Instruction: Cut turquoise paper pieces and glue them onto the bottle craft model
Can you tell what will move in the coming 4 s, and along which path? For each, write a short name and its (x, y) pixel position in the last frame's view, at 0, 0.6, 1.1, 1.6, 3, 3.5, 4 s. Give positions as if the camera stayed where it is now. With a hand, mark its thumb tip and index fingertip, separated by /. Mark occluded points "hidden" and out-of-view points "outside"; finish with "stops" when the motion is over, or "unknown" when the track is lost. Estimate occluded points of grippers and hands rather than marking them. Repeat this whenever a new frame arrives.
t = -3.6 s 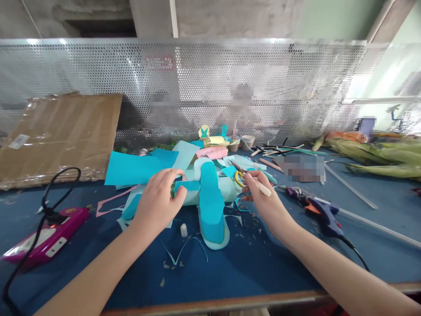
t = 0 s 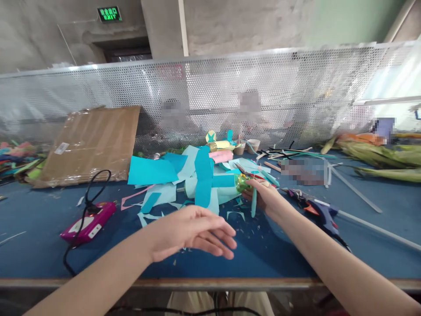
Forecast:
white marker pen: (257, 183) (261, 180) (254, 194) (258, 205) (237, 210) (241, 205) (243, 214)
left hand: (230, 218)/(235, 237) (203, 200)/(211, 184) (207, 206)/(216, 192) (206, 199)/(217, 191) (212, 200)/(208, 205) (202, 195)/(202, 202) (205, 205)/(206, 207)
right hand: (243, 179)/(252, 181) (245, 178)/(258, 174) (238, 190)/(243, 189) (246, 194)/(239, 196) (223, 209)/(231, 208) (231, 196)/(230, 203) (226, 210)/(233, 212)

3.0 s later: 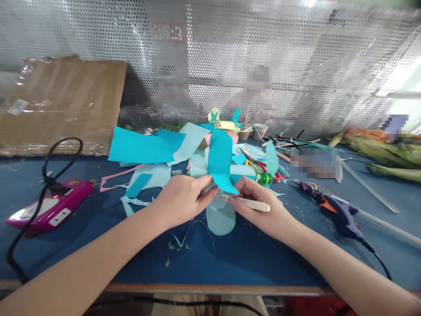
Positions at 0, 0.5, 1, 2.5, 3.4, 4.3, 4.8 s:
turquoise paper-covered bottle airplane: (222, 169) (222, 170) (225, 178) (228, 180) stops
white marker pen: (247, 203) (255, 197) (258, 209) (243, 208) (248, 207) (255, 206) (254, 216)
left hand: (216, 189)/(209, 193) (203, 181)/(202, 190) (205, 193)/(206, 196) (218, 187)/(208, 183) (220, 188)/(207, 183) (220, 188)/(211, 182) (219, 188)/(213, 180)
right hand: (229, 200)/(239, 199) (244, 186)/(240, 194) (234, 202)/(243, 205) (226, 204)/(242, 208) (238, 200)/(252, 207) (247, 200)/(262, 207) (243, 208)/(261, 215)

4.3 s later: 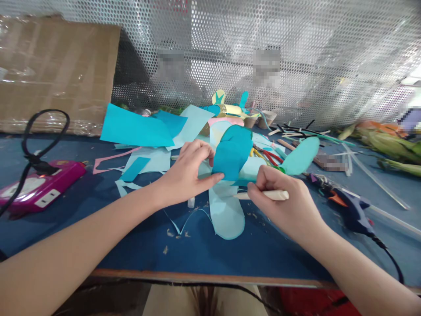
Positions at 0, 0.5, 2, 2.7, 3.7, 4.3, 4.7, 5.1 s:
white marker pen: (262, 196) (260, 206) (252, 195) (255, 193) (267, 202) (270, 199) (266, 200) (257, 195)
right hand: (253, 189)/(270, 196) (247, 197)/(269, 205) (239, 189)/(257, 197) (242, 187)/(258, 197) (258, 194)/(280, 202) (259, 189)/(280, 200) (257, 190)/(278, 199) (246, 189)/(262, 199)

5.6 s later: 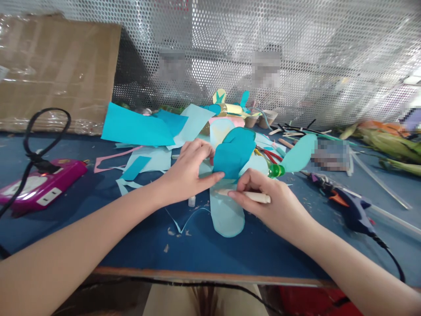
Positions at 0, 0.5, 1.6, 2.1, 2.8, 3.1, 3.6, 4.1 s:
turquoise paper-covered bottle airplane: (235, 166) (234, 165) (235, 166) (235, 166) (232, 160) stops
white marker pen: (245, 196) (258, 201) (272, 199) (273, 199) (257, 185) (255, 184) stops
left hand: (223, 174)/(218, 163) (223, 173)/(217, 162) (223, 173)/(217, 164) (223, 173)/(217, 164) (217, 163)/(207, 164) stops
right hand: (231, 193)/(244, 197) (248, 193)/(266, 202) (263, 188)/(286, 199) (263, 190)/(282, 200) (248, 177)/(260, 187) (246, 178)/(261, 186) stops

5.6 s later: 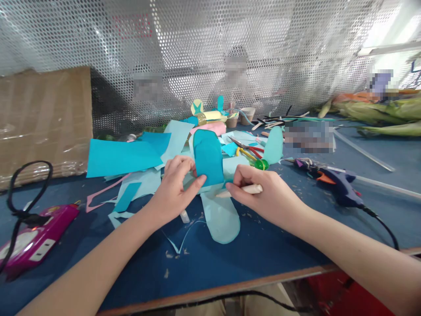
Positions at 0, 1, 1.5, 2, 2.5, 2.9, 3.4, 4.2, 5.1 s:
white marker pen: (239, 191) (239, 191) (241, 193) (234, 196) stops
right hand: (231, 187)/(245, 193) (230, 187)/(245, 193) (232, 188)/(246, 194) (223, 194)/(235, 197) (222, 197)/(233, 200) (221, 198)/(233, 200) (220, 197)/(233, 201) (223, 194)/(235, 199) (225, 193)/(237, 198)

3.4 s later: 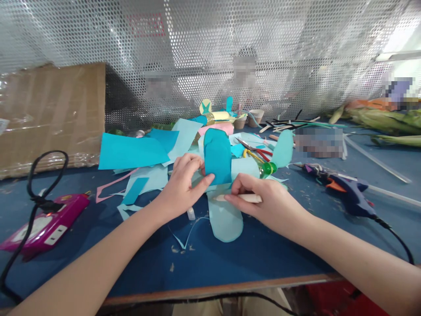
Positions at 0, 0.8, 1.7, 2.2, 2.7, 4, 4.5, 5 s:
right hand: (227, 196)/(240, 201) (231, 194)/(243, 199) (232, 192)/(244, 198) (234, 191)/(246, 198) (233, 192)/(246, 199) (236, 191)/(250, 198) stops

